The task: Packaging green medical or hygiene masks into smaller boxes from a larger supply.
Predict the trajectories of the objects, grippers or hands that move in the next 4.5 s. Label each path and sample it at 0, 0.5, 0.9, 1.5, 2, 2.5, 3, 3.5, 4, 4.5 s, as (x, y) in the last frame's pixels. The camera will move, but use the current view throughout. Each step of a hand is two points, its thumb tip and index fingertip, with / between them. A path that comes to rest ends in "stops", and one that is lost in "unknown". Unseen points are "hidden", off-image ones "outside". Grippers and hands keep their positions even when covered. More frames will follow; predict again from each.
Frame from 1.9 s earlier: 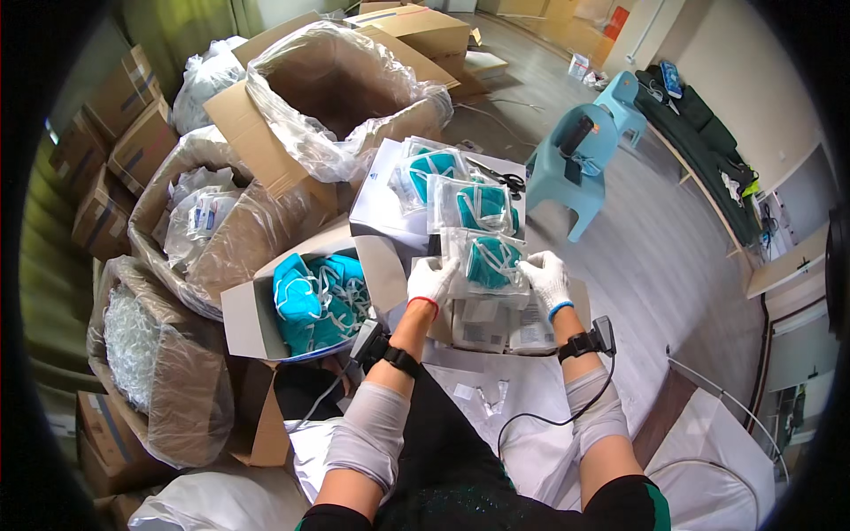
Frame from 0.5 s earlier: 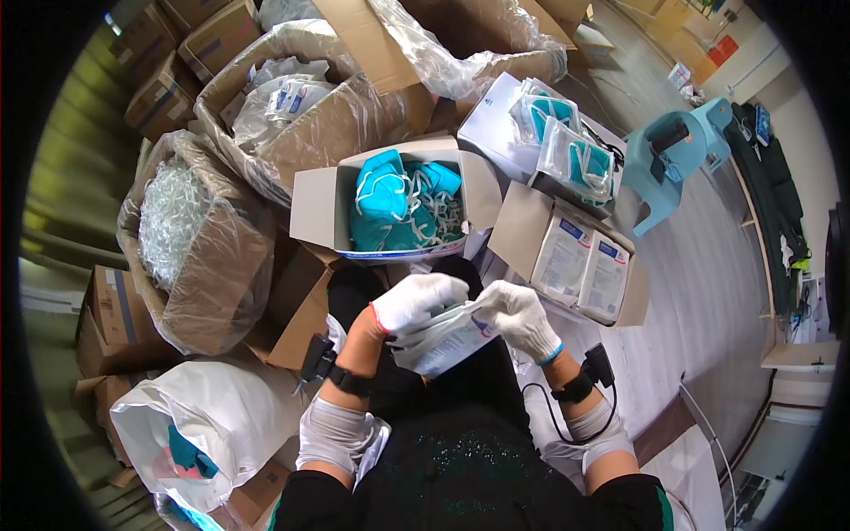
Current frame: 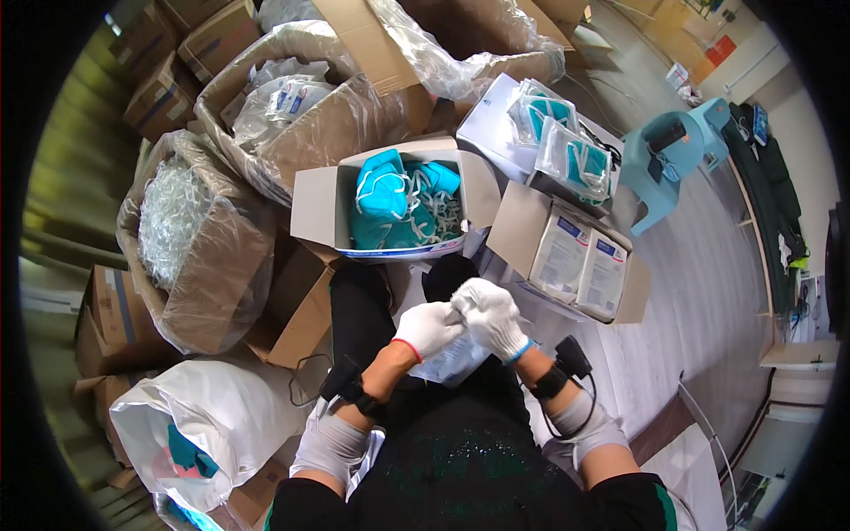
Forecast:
bundle of plastic mask packets: (452, 356) (450, 359) (418, 271) (410, 232) (412, 205) (435, 182) (479, 149) (551, 141) (503, 153) (321, 124)
left hand: (464, 326)/(455, 320) (426, 352)/(419, 370) (366, 241)/(383, 244) (388, 211)/(408, 207) (346, 213)/(379, 223) (358, 221)/(370, 223) (377, 189)/(367, 180) (367, 198)/(355, 189) (454, 210)/(433, 158) (331, 136)/(331, 130)
right hand: (460, 299)/(462, 300) (473, 226)/(469, 235) (456, 228)/(443, 216) (416, 237)/(411, 201) (456, 191)/(441, 176) (483, 170)/(474, 170) (530, 145)/(522, 142) (549, 160)/(555, 148) (489, 173)/(482, 171) (420, 237)/(412, 235)

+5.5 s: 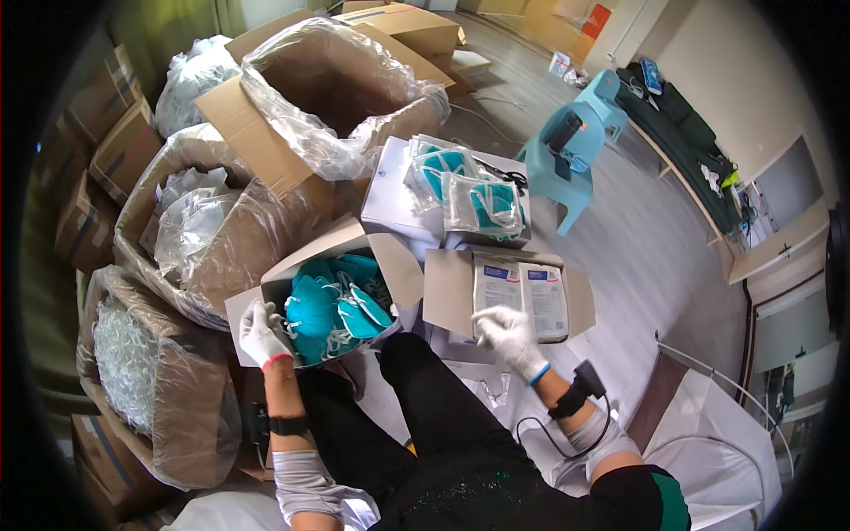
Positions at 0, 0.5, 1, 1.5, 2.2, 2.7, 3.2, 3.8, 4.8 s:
bundle of plastic mask packets: (482, 206) (482, 206) (483, 196) (442, 321) (434, 446) (406, 403) (348, 337) (328, 306) (333, 295)
left hand: (256, 301)/(258, 301) (388, 322)/(388, 319) (381, 355)/(382, 352) (432, 322)/(410, 282) (419, 410)/(417, 423) (343, 387)/(366, 408) (329, 327)/(345, 316) (289, 327)/(324, 333) (330, 326)/(322, 303)
right hand: (483, 322)/(476, 320) (489, 250)/(506, 209) (494, 217)/(495, 193) (466, 332)/(453, 320) (396, 378)/(397, 376) (422, 255)/(416, 271) (371, 356)/(343, 305) (363, 278)/(354, 276) (376, 265)/(365, 262)

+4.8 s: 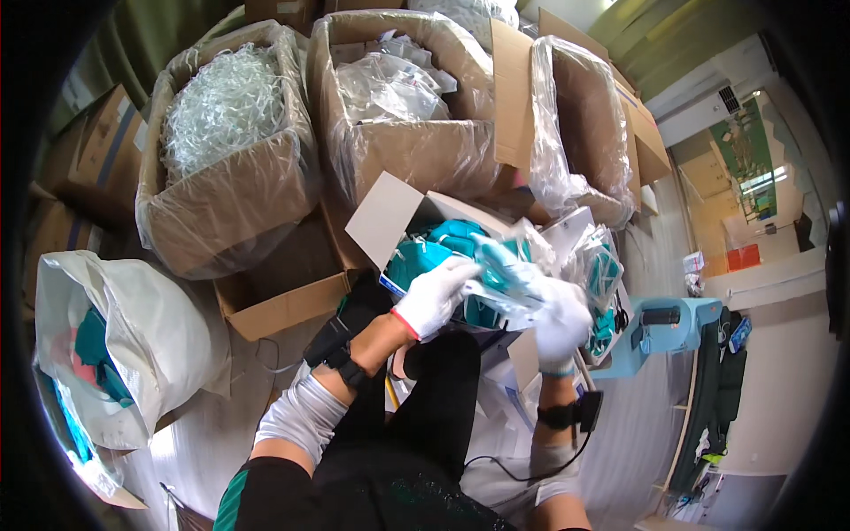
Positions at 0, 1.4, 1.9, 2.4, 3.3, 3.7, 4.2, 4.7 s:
bundle of plastic mask packets: (509, 279) (489, 292) (508, 286) (552, 294) (405, 86) (396, 88) stops
bundle of plastic mask packets: (596, 267) (596, 267) (596, 267) (596, 267) (596, 267) (596, 267) (598, 266) (643, 281)
left hand: (460, 288)/(479, 270) (480, 268)/(480, 250) (446, 269)/(438, 247) (497, 290)/(505, 259) (407, 84)/(425, 92) (399, 175)/(405, 172) (393, 303)/(397, 301) (418, 311)/(419, 305)
right hand: (546, 290)/(540, 280) (511, 300)/(514, 291) (554, 305)/(553, 300) (569, 318)/(569, 299) (513, 362)/(506, 358) (557, 336)/(567, 326) (563, 270)/(595, 258) (641, 291)/(655, 270)

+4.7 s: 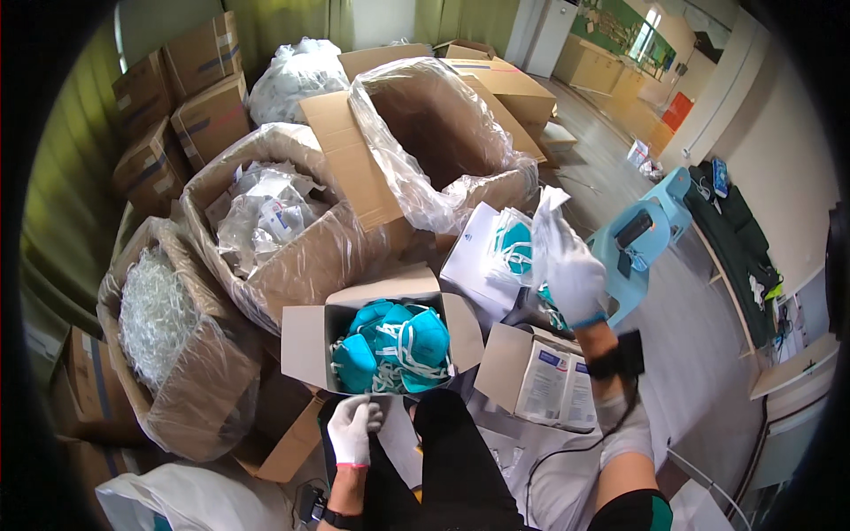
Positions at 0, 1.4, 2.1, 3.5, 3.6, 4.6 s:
bundle of plastic mask packets: (551, 243) (424, 508) (385, 397) (403, 350) (402, 346) (477, 306)
left hand: (364, 405)/(366, 398) (428, 461)/(413, 472) (332, 380)/(355, 380) (401, 384)/(385, 375) (393, 380)/(381, 374) (393, 336)/(386, 326)
right hand: (557, 253)/(557, 224) (415, 442)/(420, 442) (474, 398)/(470, 377) (456, 326)/(452, 321) (461, 324)/(456, 318) (485, 322)/(495, 287)

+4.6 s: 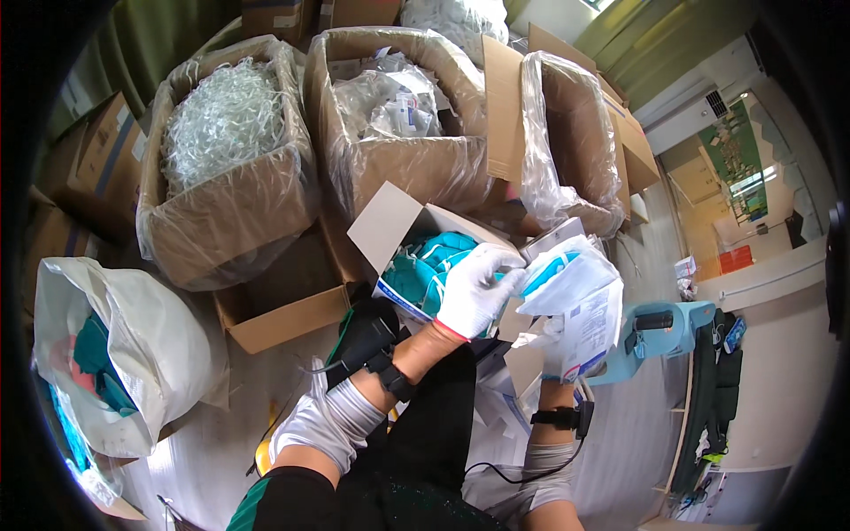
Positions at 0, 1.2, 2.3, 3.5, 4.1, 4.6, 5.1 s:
bundle of plastic mask packets: (574, 295) (546, 206) (407, 99) stops
bunch of loose teal masks: (597, 328) (597, 328) (597, 328) (586, 324) (617, 307) (465, 267) (465, 267)
left hand: (517, 275)/(519, 262) (446, 291)/(436, 264) (391, 312)/(394, 311) (370, 306)/(371, 304) (377, 308)/(377, 307) (386, 312)/(383, 310) (417, 289)/(406, 303)
right hand: (560, 313)/(585, 291) (559, 249)/(556, 247) (502, 193)/(496, 195) (583, 323)/(603, 335) (608, 310)/(615, 295) (591, 287)/(606, 303) (574, 279)/(578, 278)

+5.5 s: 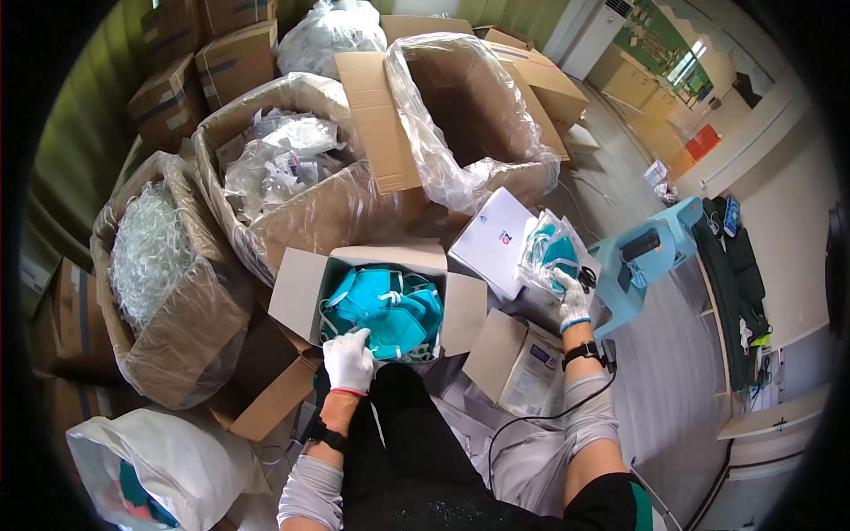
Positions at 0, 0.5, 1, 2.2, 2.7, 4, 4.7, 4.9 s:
bundle of plastic mask packets: (554, 256) (471, 335) (400, 429) (369, 465) (391, 469) (339, 472) (349, 474) (363, 464)
left hand: (364, 348)/(366, 333) (465, 360)/(427, 314) (401, 428)/(380, 387) (380, 426)/(400, 420) (396, 431)/(391, 430) (334, 409)/(334, 418) (355, 406)/(348, 421) (362, 404)/(354, 419)
right hand: (556, 269)/(555, 265) (457, 389)/(463, 361) (419, 408)/(424, 382) (405, 440)/(390, 408) (394, 421)/(391, 418) (347, 403)/(352, 422) (364, 497)/(368, 505) (391, 494)/(391, 502)

